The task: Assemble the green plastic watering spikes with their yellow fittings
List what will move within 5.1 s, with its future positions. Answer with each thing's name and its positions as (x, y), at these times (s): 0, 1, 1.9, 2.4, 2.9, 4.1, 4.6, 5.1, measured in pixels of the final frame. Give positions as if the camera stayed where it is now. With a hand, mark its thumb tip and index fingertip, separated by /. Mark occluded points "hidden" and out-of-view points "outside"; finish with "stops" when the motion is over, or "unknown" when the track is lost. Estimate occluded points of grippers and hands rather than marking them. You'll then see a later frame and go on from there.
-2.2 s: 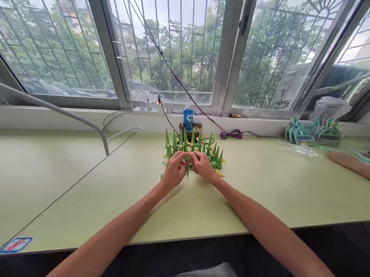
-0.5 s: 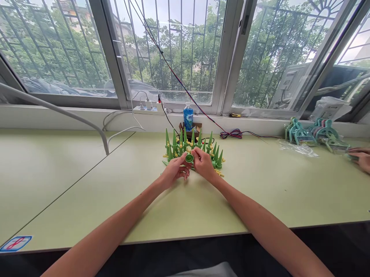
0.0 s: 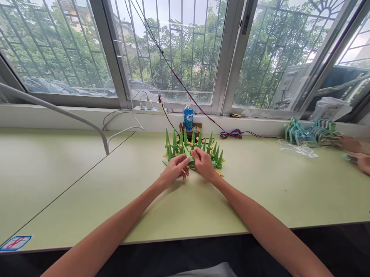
green plastic watering spike: (187, 153) (189, 156) (187, 156) (187, 156) (187, 159) (188, 163) stops

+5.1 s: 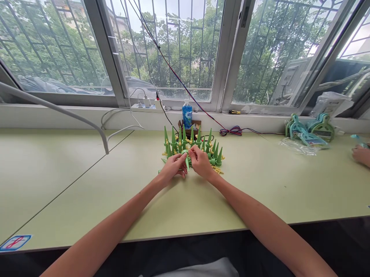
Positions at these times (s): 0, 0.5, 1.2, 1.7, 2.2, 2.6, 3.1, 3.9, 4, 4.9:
green plastic watering spike: (187, 162) (187, 162) (188, 162) (188, 160) (187, 157) (187, 153) (185, 155) (185, 157) stops
left hand: (190, 153)/(188, 161) (190, 153)/(188, 160) (191, 155)/(186, 157) (191, 157)/(188, 152) (190, 157)/(188, 151) (191, 155)/(187, 154) (185, 148)/(187, 165) (186, 151)/(188, 162) stops

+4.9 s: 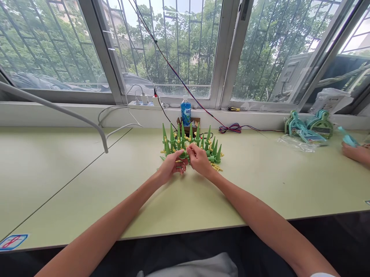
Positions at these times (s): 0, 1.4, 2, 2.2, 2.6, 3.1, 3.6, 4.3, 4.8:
green plastic watering spike: (183, 155) (184, 156) (183, 155) (183, 155) (183, 155) (185, 152) (186, 150) (186, 150) (183, 147)
left hand: (185, 150)/(187, 157) (185, 151)/(186, 158) (185, 151)/(187, 158) (185, 151)/(187, 158) (186, 151)/(187, 158) (187, 153)/(185, 159) (192, 157)/(188, 159) (189, 159)/(188, 154) (186, 150)/(187, 151)

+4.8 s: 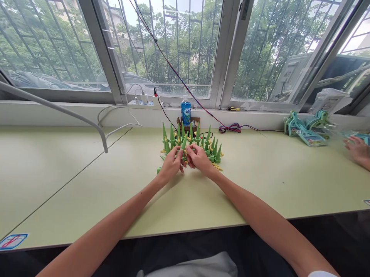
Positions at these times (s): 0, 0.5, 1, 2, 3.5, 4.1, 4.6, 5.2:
left hand: (186, 150)/(187, 151) (184, 149)/(186, 147) (185, 151)/(186, 159) (185, 152)/(187, 148) (186, 150)/(185, 157) stops
right hand: (185, 146)/(188, 152) (183, 149)/(187, 159) (186, 152)/(192, 160) unknown

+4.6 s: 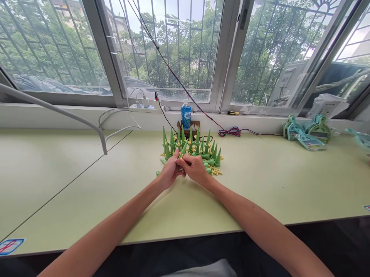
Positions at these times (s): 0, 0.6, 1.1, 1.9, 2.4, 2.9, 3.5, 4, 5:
green plastic watering spike: (182, 153) (181, 152) (179, 151) (179, 151) (180, 153) (186, 157) (181, 164) (181, 170) (181, 170)
left hand: (181, 148)/(183, 162) (185, 151)/(183, 162) (184, 150)/(180, 159) (186, 151)/(179, 162) (186, 152)/(180, 162) (190, 158)/(182, 168) (183, 164)/(181, 159) (180, 164)/(181, 160) (184, 155)/(183, 163)
right hand: (177, 160)/(187, 170) (177, 160)/(184, 170) (185, 152)/(189, 164) (186, 162)/(187, 165) (187, 165)/(185, 167) (189, 165)/(189, 168) (188, 162)/(188, 163) (188, 159)/(187, 160) (186, 153)/(186, 159)

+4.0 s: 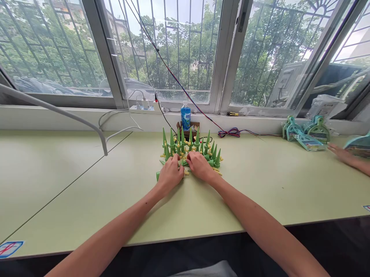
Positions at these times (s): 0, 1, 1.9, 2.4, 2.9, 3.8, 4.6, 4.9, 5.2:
left hand: (180, 165)/(181, 161) (184, 156)/(183, 164) (181, 155)/(180, 162) (180, 155)/(179, 162) (180, 152)/(178, 161) (184, 165)/(183, 169) (185, 168)/(186, 165) (180, 158)/(182, 155) (178, 156)/(182, 157)

